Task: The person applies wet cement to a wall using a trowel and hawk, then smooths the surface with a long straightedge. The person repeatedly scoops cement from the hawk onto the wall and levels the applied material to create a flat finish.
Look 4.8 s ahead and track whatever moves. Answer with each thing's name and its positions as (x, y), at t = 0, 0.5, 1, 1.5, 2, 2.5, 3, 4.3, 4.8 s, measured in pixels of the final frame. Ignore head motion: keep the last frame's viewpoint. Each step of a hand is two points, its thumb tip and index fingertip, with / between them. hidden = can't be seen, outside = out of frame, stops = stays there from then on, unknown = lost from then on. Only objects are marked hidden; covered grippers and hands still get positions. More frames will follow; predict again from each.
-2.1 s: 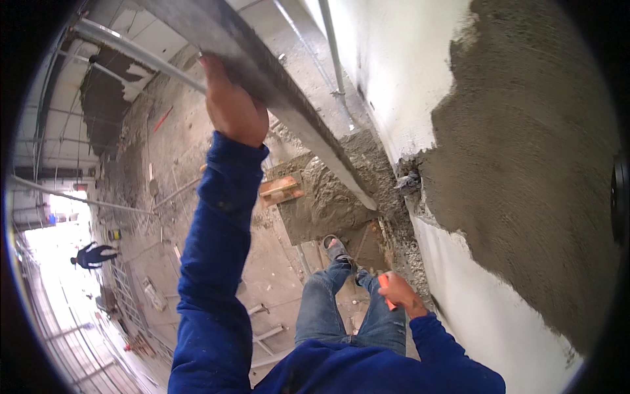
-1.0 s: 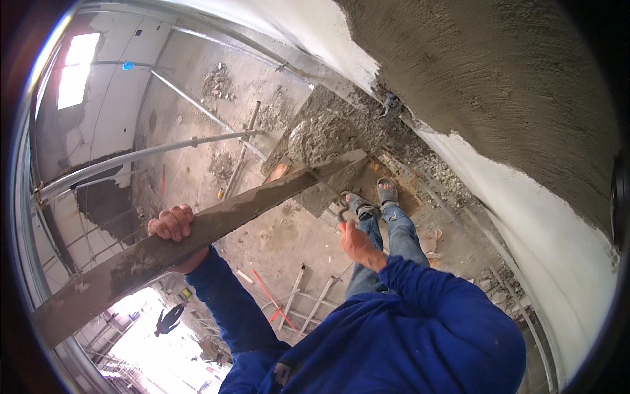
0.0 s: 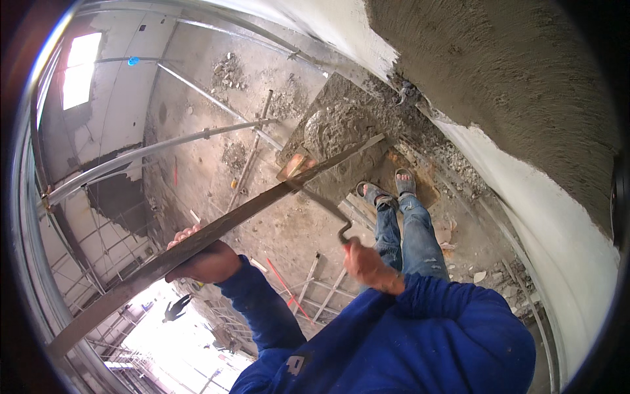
long aluminium straightedge: (224, 224) (236, 223) (250, 211) (259, 193) (166, 197) (175, 210) (183, 216) (187, 186) (227, 161)
trowel with orange handle: (330, 210) (368, 175) (380, 150) (388, 157) (315, 194) (313, 210) (378, 150) (412, 187) (373, 164)
left hand: (168, 282)/(175, 245) (164, 292)/(173, 255) (161, 256)/(171, 250) (154, 233)/(162, 237) (166, 218)/(184, 183) (211, 205)/(195, 205) (198, 223)/(207, 206) (192, 191)/(183, 185) unknown
right hand: (345, 251)/(353, 246) (368, 208)/(375, 204) (379, 183)/(387, 178) (391, 186)/(394, 179) (345, 258)/(347, 239) (330, 259)/(336, 245) (376, 208)/(384, 199) (413, 212)/(414, 214) (388, 188)/(389, 188)

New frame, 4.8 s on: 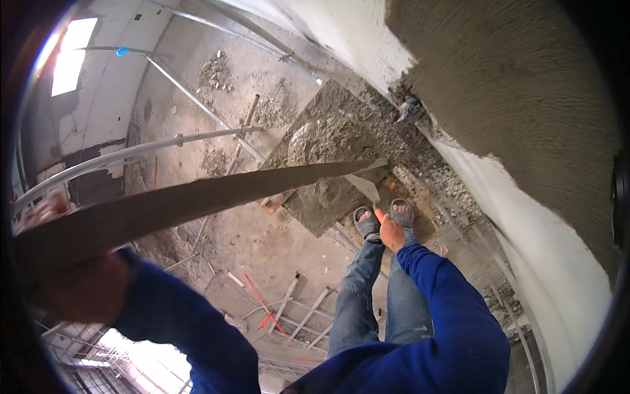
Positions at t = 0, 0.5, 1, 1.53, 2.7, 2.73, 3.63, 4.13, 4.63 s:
long aluminium straightedge: (149, 221) (215, 184) (586, 314) (537, 325) hidden hidden hidden hidden hidden
trowel with orange handle: (368, 192) (357, 185) (368, 200) stops
right hand: (384, 222)/(385, 221) (371, 213)/(376, 208) (468, 308)/(532, 284) (533, 334)/(536, 325) (558, 228)/(561, 222) (560, 224)/(562, 214) (439, 320)/(440, 323) (438, 314)/(435, 316) (435, 307)/(435, 307)

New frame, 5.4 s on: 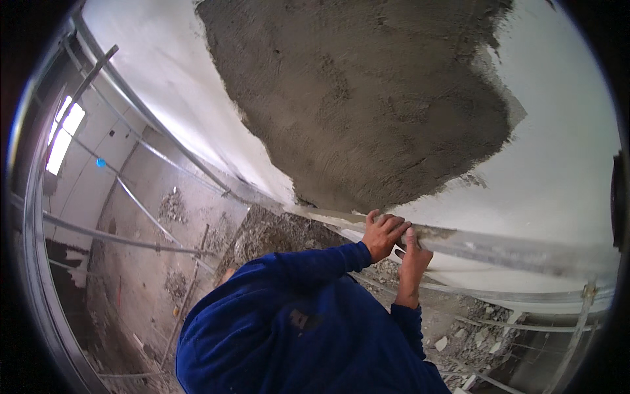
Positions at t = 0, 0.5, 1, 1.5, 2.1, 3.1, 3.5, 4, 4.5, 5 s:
long aluminium straightedge: (408, 232) (371, 232) (342, 232) (345, 212) (346, 208) (352, 191) (351, 190) (351, 179) (353, 151) (361, 114)
left hand: (396, 236)/(408, 224) (316, 223)/(310, 219) (299, 219)/(301, 221) (310, 195)/(310, 197) (308, 190)/(308, 191) (311, 170)/(310, 173) (306, 167)/(309, 170) (301, 156)/(302, 159) (305, 126)/(308, 131) (297, 87)/(301, 91)
right hand: (407, 231)/(414, 230) (421, 251)/(419, 250) (405, 248)/(402, 251) (396, 230)/(391, 232) (401, 230)/(396, 232) (422, 217)/(420, 219) (418, 215)/(417, 217) (429, 209)/(428, 212) (454, 194)/(452, 195) (481, 172)/(476, 172)

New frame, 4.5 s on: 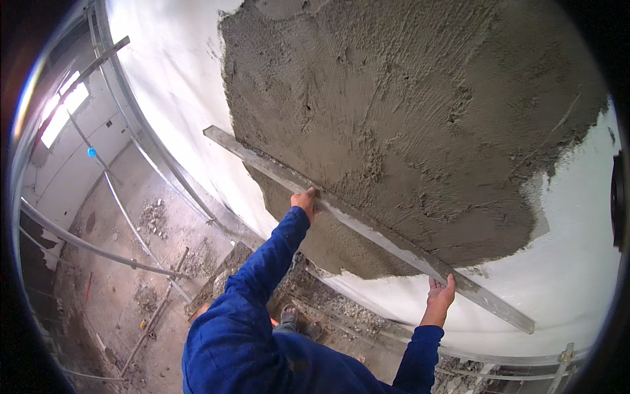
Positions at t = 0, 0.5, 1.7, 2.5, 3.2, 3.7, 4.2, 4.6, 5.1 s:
long aluminium straightedge: (360, 223) (380, 191) (440, 180) (436, 157) (441, 152) (461, 142) (449, 133) (446, 137) (433, 116)
left hand: (314, 186)/(315, 191) (315, 146)/(318, 150) (305, 91)/(309, 94) (313, 82)/(314, 90) (315, 68)/(313, 75) (317, 48)/(318, 58) (284, 27)/(285, 43) (273, 52)/(277, 58) (284, 15)/(279, 27)
right hand: (453, 274)/(449, 273) (485, 260)/(479, 256) (519, 242)/(515, 239) (519, 257)/(541, 268) (529, 249)/(546, 242) (542, 244)/(558, 236) (535, 245)/(551, 238) (543, 244)/(558, 234) (529, 249)/(544, 242)

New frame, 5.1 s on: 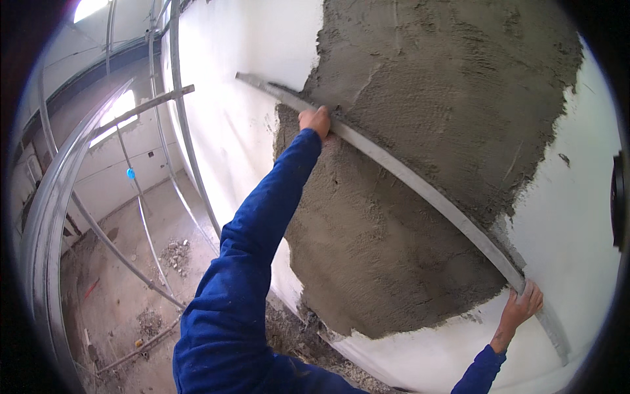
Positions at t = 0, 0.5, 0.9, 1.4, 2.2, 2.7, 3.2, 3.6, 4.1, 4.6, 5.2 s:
long aluminium straightedge: (421, 187) (425, 210) (441, 202) (451, 211) (464, 216) (465, 215) (463, 202) (463, 193) (476, 160) (451, 181) (480, 115)
left hand: (324, 108)/(320, 116) (315, 145)/(319, 150) (312, 122)/(314, 127) (308, 124)/(313, 128) (305, 125)/(311, 127) (303, 125)/(308, 128) (302, 120)/(309, 122) (303, 116)/(310, 118) (303, 102)/(308, 105) (306, 96)/(313, 100) (310, 51)/(315, 56)
right hand: (518, 288)/(530, 277) (527, 282)/(536, 268) (532, 277)/(543, 262) (530, 278)/(540, 266) (529, 276)/(539, 263) (535, 271)/(544, 259) (541, 263)/(550, 247) (546, 255)/(555, 242) (567, 223)/(575, 203) (539, 264)/(549, 248) (574, 202)/(587, 189)

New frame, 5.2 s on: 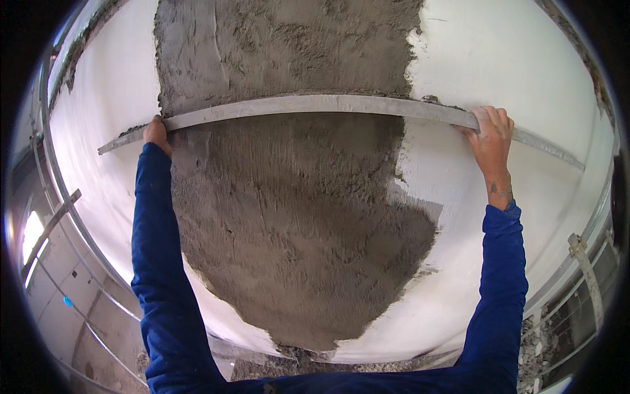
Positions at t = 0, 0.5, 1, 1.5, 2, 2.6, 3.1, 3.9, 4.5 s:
long aluminium straightedge: (330, 103) (333, 97) (334, 84) (341, 52) (333, 76) (343, 33) (334, 23) (320, 20) (296, 42)
left hand: (160, 116)/(167, 119) (158, 97)/(163, 102) (155, 99)/(161, 102) (150, 87)/(156, 91) (152, 93)/(158, 96) (146, 74)/(153, 76) (149, 57)/(151, 59) (143, 53)/(139, 67) (162, 62)/(162, 65)
right hand: (465, 128)/(472, 110) (462, 133)/(471, 117) (463, 114)/(476, 96) (463, 80)/(472, 63) (456, 108)/(471, 92) (457, 66)/(471, 49) (458, 60)/(474, 45) (438, 49)/(464, 37) (443, 67)/(472, 54)

